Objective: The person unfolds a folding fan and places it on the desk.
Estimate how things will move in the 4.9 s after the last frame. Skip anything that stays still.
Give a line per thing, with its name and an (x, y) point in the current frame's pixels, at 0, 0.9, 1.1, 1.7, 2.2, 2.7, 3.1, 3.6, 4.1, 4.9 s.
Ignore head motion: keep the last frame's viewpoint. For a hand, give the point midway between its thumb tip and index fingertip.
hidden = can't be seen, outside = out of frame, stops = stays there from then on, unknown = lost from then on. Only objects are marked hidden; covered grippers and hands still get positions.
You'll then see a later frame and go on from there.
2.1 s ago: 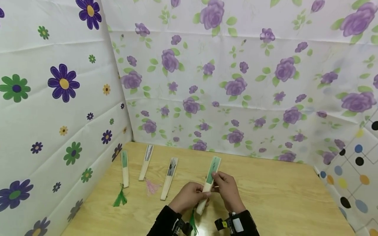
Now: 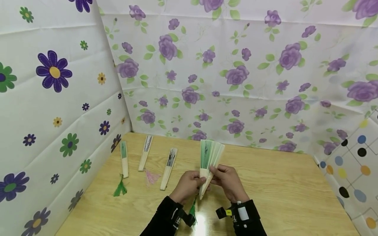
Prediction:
pale green folding fan with green tassel: (208, 167) (207, 164) (206, 162) (207, 163) (207, 160) (208, 158) (207, 158) (206, 155) (207, 155) (205, 151)
left hand: (205, 177) (203, 175) (202, 172) (202, 174) (200, 174) (200, 173) (199, 173) (198, 169) (198, 169) (195, 167)

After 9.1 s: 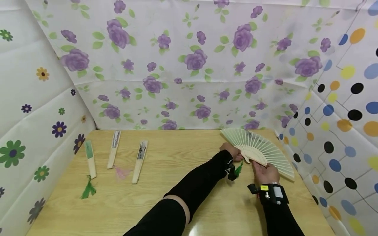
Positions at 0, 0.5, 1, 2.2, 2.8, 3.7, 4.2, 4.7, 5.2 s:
white folding fan with blossoms and birds: (140, 161) (140, 161) (142, 159) (180, 159) (182, 155) (181, 153) (179, 151) stops

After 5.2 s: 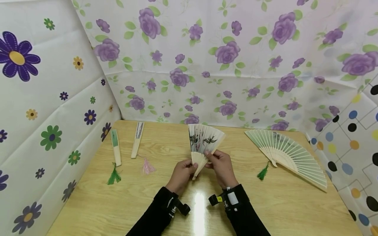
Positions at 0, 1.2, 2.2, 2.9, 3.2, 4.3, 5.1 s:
white folding fan with blossoms and birds: (201, 149) (199, 149) (198, 148) (198, 147) (197, 145) (194, 143) (192, 141)
left hand: (197, 164) (196, 161) (194, 160) (193, 159) (191, 157) (188, 154) (185, 153)

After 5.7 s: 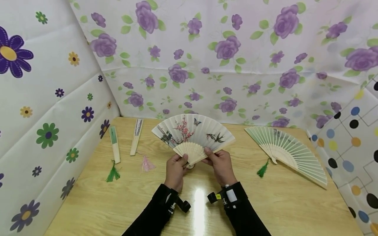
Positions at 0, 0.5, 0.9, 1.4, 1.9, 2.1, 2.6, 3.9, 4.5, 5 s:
white folding fan with blossoms and birds: (192, 139) (193, 138) (191, 138) (193, 137) (191, 137) (191, 137) (190, 135) (191, 134) (188, 132) (209, 138)
left hand: (186, 151) (186, 151) (185, 152) (187, 152) (185, 152) (185, 152) (184, 151) (185, 151) (182, 151) (195, 154)
right hand: (201, 149) (202, 147) (201, 147) (204, 146) (202, 146) (202, 146) (203, 145) (205, 144) (207, 144) (224, 155)

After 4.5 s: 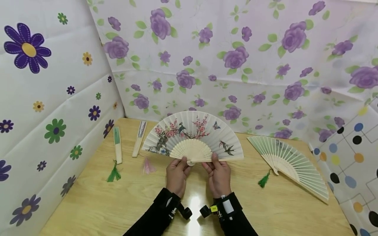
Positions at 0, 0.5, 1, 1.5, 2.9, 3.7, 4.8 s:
white folding fan with blossoms and birds: (193, 136) (213, 143) (233, 165) (234, 174) (237, 174) stops
white folding fan with pink tassel: (139, 138) (139, 138) (139, 138) (139, 138) (139, 138) hidden (167, 160)
left hand: (185, 155) (198, 159) (206, 167) (210, 173) (212, 160) unknown
right hand: (210, 150) (227, 162) (264, 196) (251, 190) (253, 207) (188, 175) (197, 163)

